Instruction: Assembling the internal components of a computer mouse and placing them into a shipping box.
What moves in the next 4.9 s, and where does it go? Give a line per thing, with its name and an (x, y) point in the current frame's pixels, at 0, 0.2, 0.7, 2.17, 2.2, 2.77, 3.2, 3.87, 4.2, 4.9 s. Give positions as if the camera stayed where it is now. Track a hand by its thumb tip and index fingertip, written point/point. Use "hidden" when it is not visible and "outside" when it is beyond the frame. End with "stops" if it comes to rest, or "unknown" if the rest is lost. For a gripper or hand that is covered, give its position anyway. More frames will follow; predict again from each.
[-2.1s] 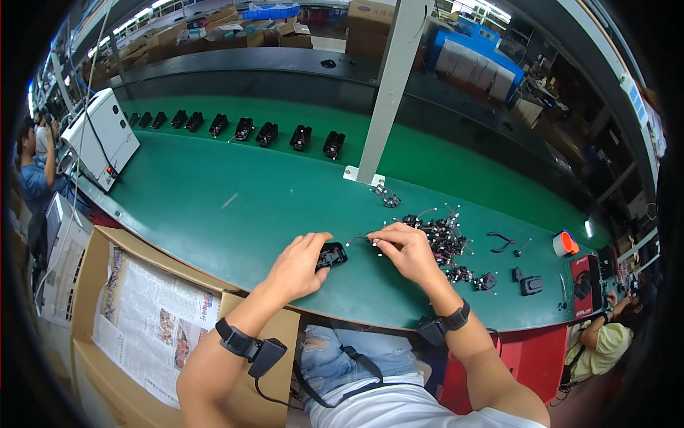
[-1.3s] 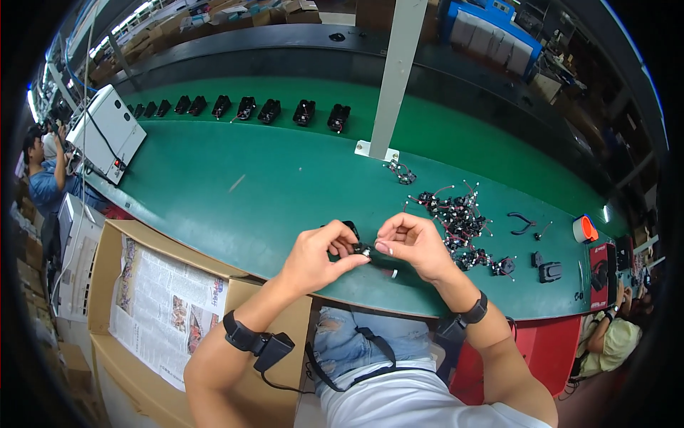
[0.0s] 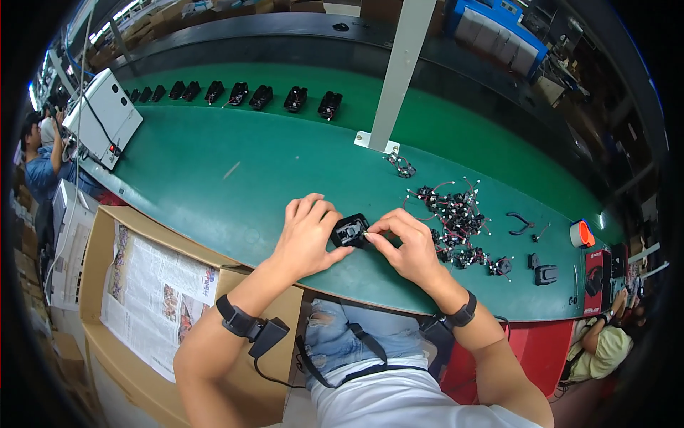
black mouse shell: (349, 230) (356, 238) (353, 235) (346, 231) (344, 229) (339, 216) (348, 110) (332, 107) stops
small wired circuit board: (366, 234) (368, 232) (375, 249) hidden hidden hidden hidden hidden hidden hidden
newspaper sheet: (157, 297) (157, 297) (157, 297) (157, 297) (157, 297) (157, 297) (157, 297) (157, 297) (177, 290) outside
left hand: (342, 249)/(337, 212) (346, 254)/(347, 220) (344, 232)/(354, 219) (345, 210)/(338, 225) (344, 207)/(337, 223) (324, 191)/(334, 213) (332, 207)/(327, 201) (160, 301)/(149, 307) (158, 311)/(153, 318) unknown
right hand: (371, 235)/(375, 230) (374, 235)/(379, 229) (380, 250)/(384, 244) (365, 258)/(359, 243) (363, 255)/(359, 241) (347, 234)/(346, 214) (348, 111)/(351, 101) (345, 234)/(333, 214) (366, 239)/(356, 224) (366, 209)/(357, 201)

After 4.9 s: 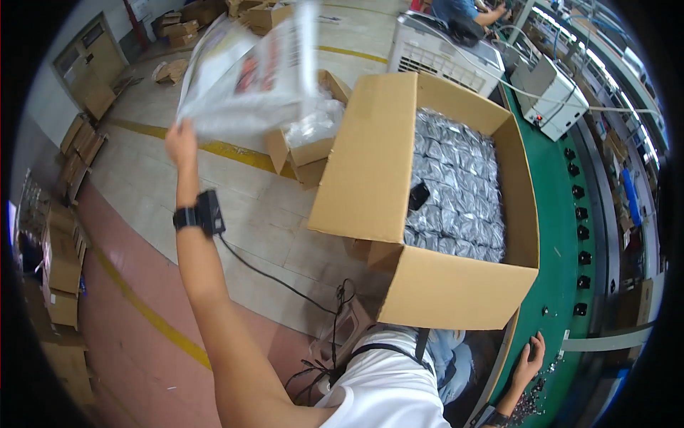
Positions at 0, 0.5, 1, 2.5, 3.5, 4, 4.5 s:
newspaper sheet: (251, 75) (273, 265) (299, 225) hidden hidden (162, 288) hidden
left hand: (186, 114)/(184, 121) (287, 293)/(287, 296) (322, 258)/(322, 263) (380, 227)/(385, 231) (205, 304)/(214, 304) (160, 308)/(169, 311) (134, 247)/(142, 251)
right hand: (528, 345)/(533, 338) (535, 349)/(541, 341) (526, 351)/(528, 346) (490, 373)/(508, 361) (481, 368)/(495, 363) (352, 350)/(361, 346) (224, 158)/(228, 163)

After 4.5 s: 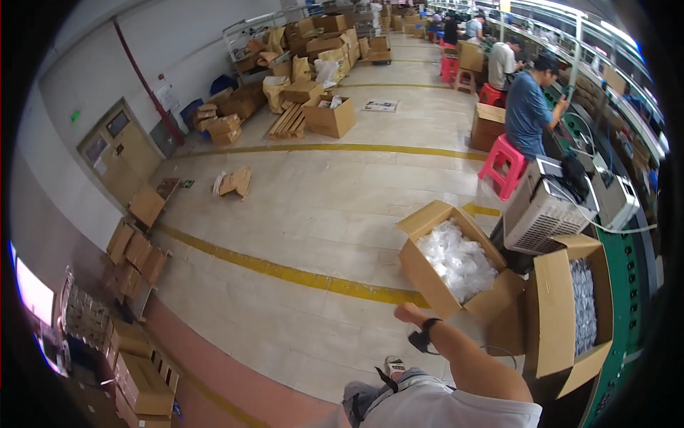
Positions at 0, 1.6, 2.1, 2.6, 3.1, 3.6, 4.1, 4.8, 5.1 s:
newspaper sheet: hidden (242, 262) (263, 146) (282, 112) (324, 112) (323, 123) (329, 116) (330, 151) (337, 167)
small cardboard box of newspapers: (329, 116) (329, 116) (329, 116) (329, 116) (329, 116) (325, 123) (326, 122) (322, 156) (329, 167)
left hand: (314, 408)/(323, 407) (255, 243)/(258, 247) (269, 142)/(270, 146) (288, 115)/(286, 111) (324, 115)/(324, 115) (322, 133)/(324, 135) (317, 122)/(318, 120) (311, 161)/(315, 158) (315, 180)/(319, 178)
right hand: (393, 315)/(395, 317) (352, 34)/(345, 25) (323, 31)/(315, 20) (345, 165)/(344, 168) (312, 125)/(314, 131) (293, 140)/(293, 145) (265, 161)/(266, 163) (256, 182)/(256, 184) (240, 214)/(243, 216)

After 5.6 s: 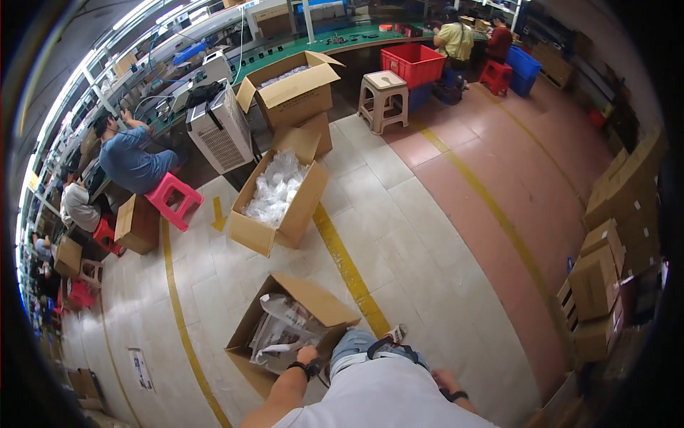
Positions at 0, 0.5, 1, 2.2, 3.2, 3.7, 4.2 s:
newspaper sheet: (280, 332) (334, 282) (328, 245) (361, 219) stops
small cardboard box of newspapers: (289, 334) (345, 271) (340, 241) (357, 215) stops
black mouse shell: hidden hidden hidden (314, 78) (309, 102) (315, 56) (319, 47)
left hand: (316, 350)/(312, 351) (372, 287)/(365, 287) (359, 253)/(359, 258) (315, 77)/(312, 76) (312, 101)/(304, 104) (311, 55)/(309, 59) (315, 45)/(316, 49)
right hand: (430, 373)/(430, 374) (473, 288)/(472, 292) (474, 210)/(474, 215) (411, 102)/(412, 106) (327, 50)/(325, 52) (315, 57)/(313, 57) (308, 55)/(307, 56)

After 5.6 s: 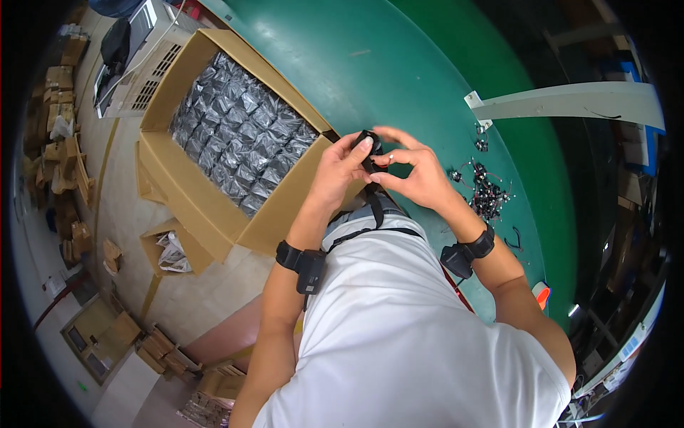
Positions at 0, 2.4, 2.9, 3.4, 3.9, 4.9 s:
black mouse shell: (371, 151) (288, 167) (295, 167) hidden hidden hidden
bunch of clear plastic bags: hidden hidden hidden (260, 166) (263, 200) (232, 202)
left hand: (365, 138)/(372, 132) (276, 198)/(266, 186) (262, 192)/(259, 186) (278, 177)/(260, 159) (258, 200)/(262, 190) (216, 194)/(226, 207)
right hand: (380, 171)/(378, 158) (289, 177)/(283, 158) (284, 161)/(281, 156) (270, 167)/(268, 165) (289, 168)/(283, 159) (278, 173)/(289, 163)

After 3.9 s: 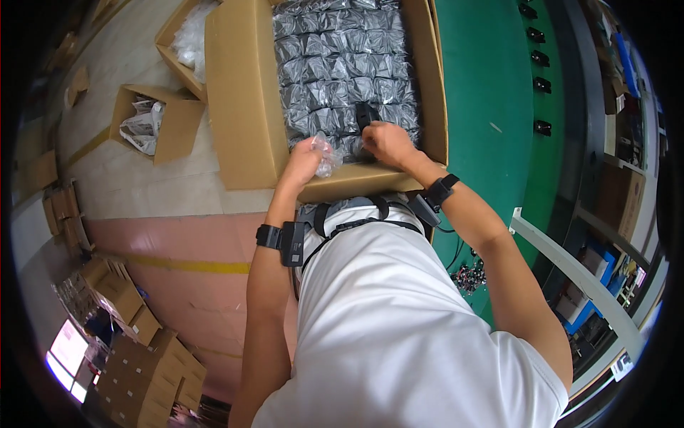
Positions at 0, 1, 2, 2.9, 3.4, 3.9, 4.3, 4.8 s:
bunch of clear plastic bags: (324, 156) (306, 140) (283, 152) (268, 155) (275, 170) (298, 154) (319, 149) (343, 153)
left hand: (320, 153)/(330, 146) (295, 119)/(292, 139) (270, 144)/(263, 148) (259, 157)/(256, 151) (276, 150)/(274, 149) (284, 159)/(282, 149) (306, 147)/(308, 134) (339, 154)/(337, 144)
right hand: (366, 147)/(366, 135) (358, 145)/(366, 140) (332, 166)/(341, 161) (323, 161)/(327, 156) (319, 155)/(324, 146) (334, 144)/(334, 150) (387, 151)/(392, 142) (352, 137)/(369, 150)

